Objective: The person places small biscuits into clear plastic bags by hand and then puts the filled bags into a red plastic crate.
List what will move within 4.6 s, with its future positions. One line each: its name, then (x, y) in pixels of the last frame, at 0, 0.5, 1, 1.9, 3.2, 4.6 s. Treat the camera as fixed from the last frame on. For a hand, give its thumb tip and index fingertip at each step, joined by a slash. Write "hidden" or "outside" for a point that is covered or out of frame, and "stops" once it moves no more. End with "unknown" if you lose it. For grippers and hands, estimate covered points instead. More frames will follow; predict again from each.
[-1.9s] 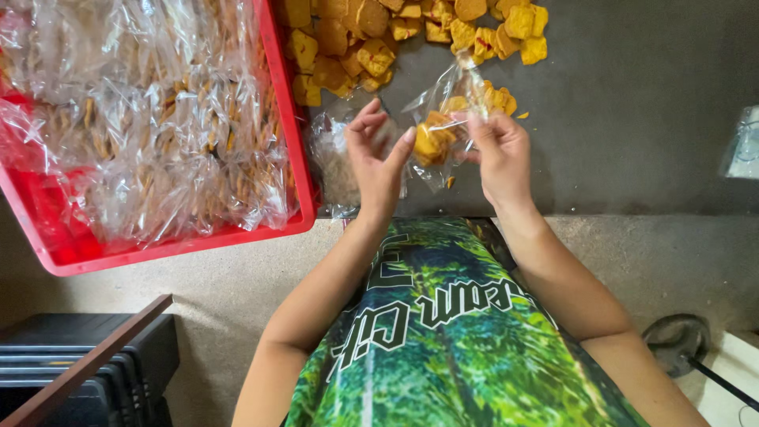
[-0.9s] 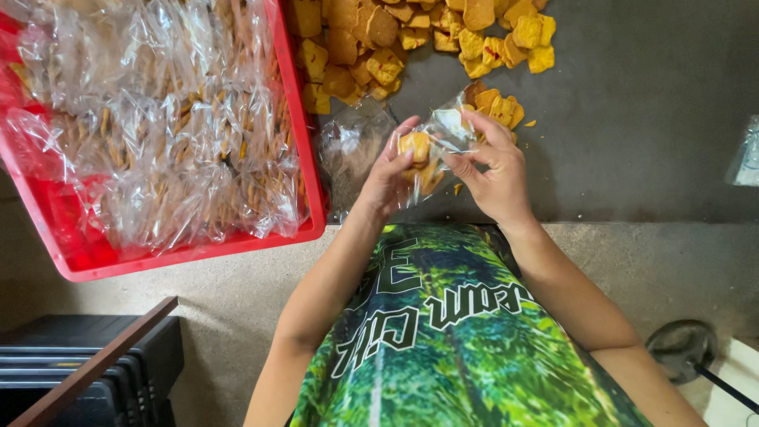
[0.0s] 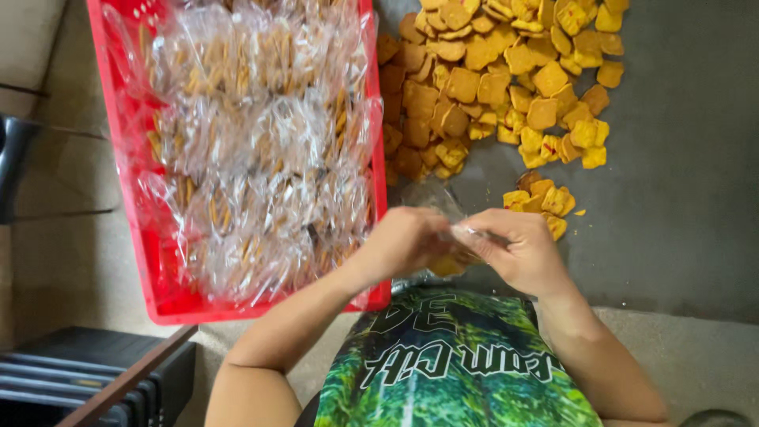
clear plastic bag of biscuits: (447, 251) (273, 4) hidden hidden hidden hidden
clear plastic bag: hidden hidden hidden (430, 223) (472, 239) (421, 193)
stack of yellow biscuits: (554, 208) (554, 208) (554, 208) (554, 208) (554, 208) (521, 196)
left hand: (445, 252)/(448, 215) outside (345, 67)/(333, 32) (426, 220)/(424, 216) (466, 249)/(458, 251) (420, 245)/(425, 213)
right hand: (468, 238)/(466, 232) (552, 204)/(555, 193) (498, 222)/(503, 209) (454, 239)/(456, 229) (480, 226)/(482, 216) (524, 216)/(525, 203)

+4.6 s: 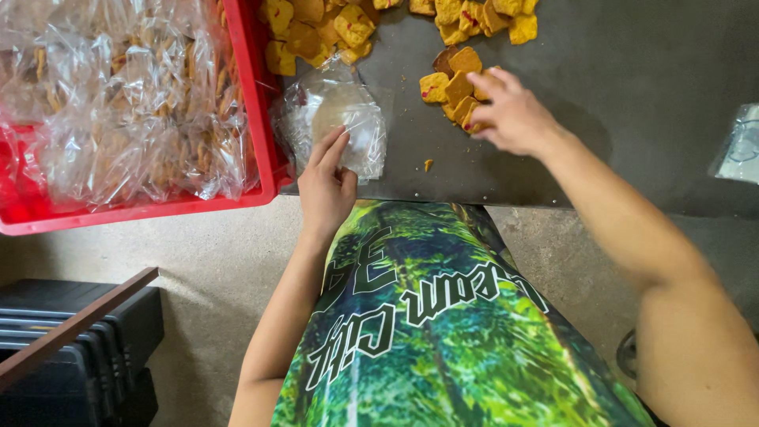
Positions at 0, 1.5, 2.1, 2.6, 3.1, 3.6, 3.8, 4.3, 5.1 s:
clear plastic bag: (338, 107) (395, 119) (390, 121) (392, 169) hidden hidden hidden hidden hidden
stack of yellow biscuits: (472, 107) (396, 123) (386, 116) (382, 179) hidden hidden hidden hidden hidden
left hand: (344, 173)/(345, 133) (407, 166)/(423, 122) (391, 138)/(373, 82) (381, 164)/(384, 146) unknown
right hand: (475, 132)/(476, 116) (407, 139)/(429, 106) (411, 152)/(415, 137) (461, 116)/(478, 107) (541, 144)/(562, 136) (466, 136)/(470, 129) (430, 145)/(432, 137) (391, 153)/(401, 127) (391, 149)/(388, 141)

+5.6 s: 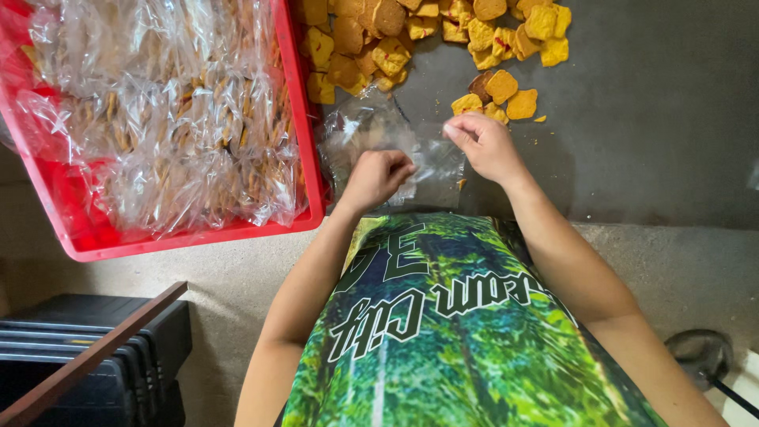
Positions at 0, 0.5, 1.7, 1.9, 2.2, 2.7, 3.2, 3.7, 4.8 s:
clear plastic bag: (429, 160) (433, 149) (366, 107) (365, 105) (360, 106) (356, 102) (376, 119) (407, 111) (419, 139)
stack of yellow biscuits: (509, 95) (509, 95) (533, 80) (484, 82) (480, 87) (446, 133) (446, 113) (417, 127) (410, 147)
left hand: (415, 170)/(410, 167) (413, 149)/(408, 153) (343, 138)/(346, 103) (342, 139)/(345, 104) (342, 139)/(343, 103) (337, 138)/(339, 99) (351, 149)/(357, 106) (406, 148)/(402, 97) (421, 158)/(407, 128)
right hand: (448, 129)/(449, 124) (456, 143)/(476, 149) (518, 88)/(531, 75) (478, 90)/(498, 75) (470, 103)/(476, 94) (447, 150)/(448, 128) (447, 124)/(461, 99) (425, 144)/(430, 121) (447, 117)/(477, 126)

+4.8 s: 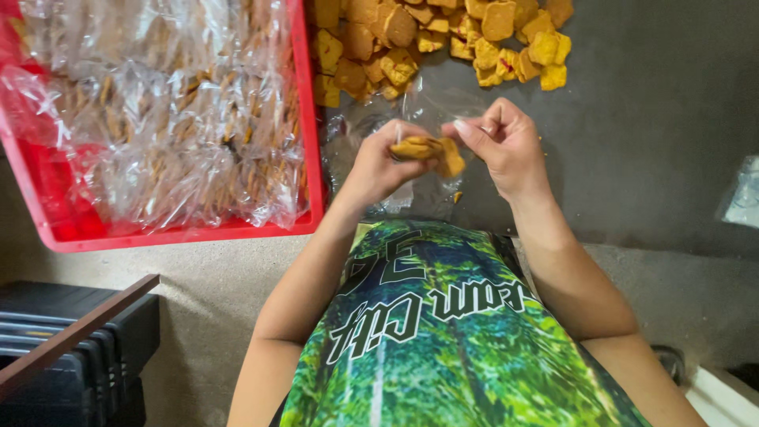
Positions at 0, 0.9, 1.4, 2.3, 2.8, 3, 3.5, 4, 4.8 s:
clear plastic bag: hidden hidden hidden (439, 190) (433, 162) (449, 150) (367, 93) (384, 93) (385, 86)
stack of yellow biscuits: hidden (489, 133) (489, 133) (489, 133) (489, 133) (489, 133) (492, 137) (560, 53) (543, 12)
left hand: (434, 164)/(422, 134) outside outside (418, 178)/(410, 133) (429, 178)/(415, 177) (426, 166)/(427, 166) (350, 131)/(359, 94) (356, 132)/(365, 96) (356, 129)/(362, 95)
right hand: (464, 125)/(493, 136) (519, 142)/(536, 127) (459, 159)/(468, 147) (449, 171)/(449, 166) (437, 179)/(441, 180) (464, 151)/(486, 160) (482, 153)/(501, 126) (555, 62)/(579, 30) (540, 24)/(549, 6)

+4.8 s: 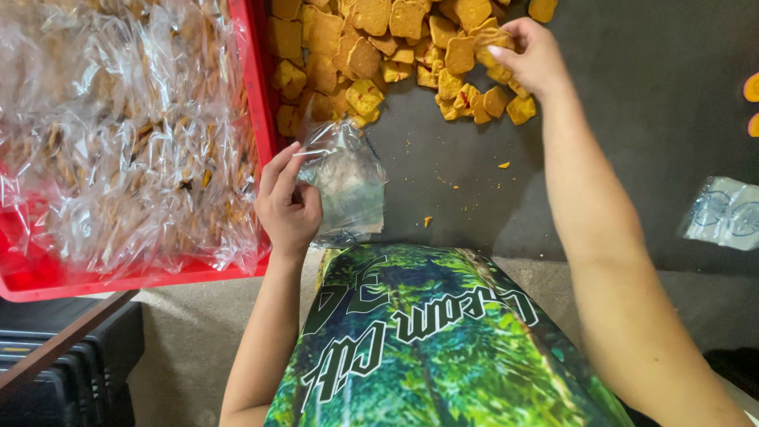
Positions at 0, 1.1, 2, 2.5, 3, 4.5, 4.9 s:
clear plastic bag: (326, 140) (378, 183) (370, 188) hidden hidden hidden hidden
stack of yellow biscuits: (493, 43) (377, 181) (367, 198) hidden hidden hidden hidden
clear plastic bag: hidden hidden hidden hidden hidden (355, 173) (376, 240)
left hand: (301, 183)/(301, 152) (374, 195)/(378, 142) (346, 195)/(341, 177) outside (172, 85)/(144, 48) (344, 198)/(330, 175) (380, 224)/(377, 211)
right hand: (491, 55)/(499, 37) (395, 210)/(391, 160) (412, 185)/(418, 169) (462, 201)/(467, 190) (413, 199)/(423, 187) (383, 169)/(389, 168) (394, 213)/(396, 205)

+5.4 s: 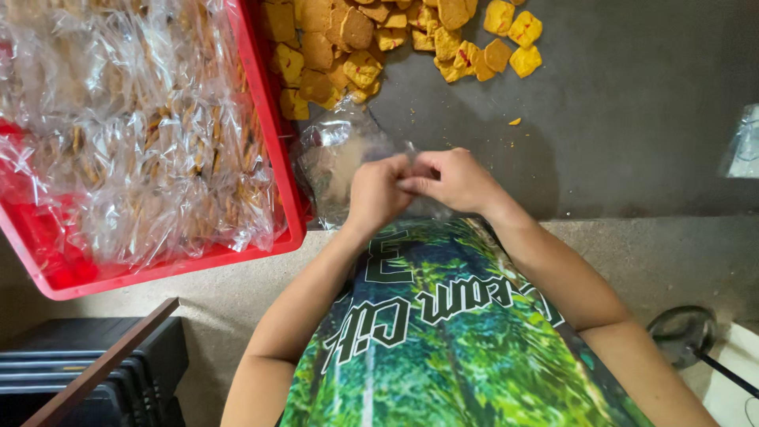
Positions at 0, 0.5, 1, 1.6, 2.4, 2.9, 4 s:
clear plastic bag: (421, 190) (433, 148) (416, 160) (329, 111) (301, 100) (364, 140) (378, 124)
stack of yellow biscuits: (495, 56) (495, 56) (495, 56) (495, 63) (469, 56) (446, 87) (387, 128)
left hand: (419, 174)/(402, 179) (394, 145)/(388, 147) (398, 158)/(383, 165) (313, 156)/(317, 116) (285, 148)/(284, 110) (350, 160)/(350, 120) (371, 141)/(356, 95)
right hand: (412, 175)/(423, 169) (484, 102)/(496, 85) (447, 154)/(451, 153) (475, 83)/(503, 50) (459, 66)/(467, 50) (436, 99)/(452, 69) (399, 143)/(405, 133)

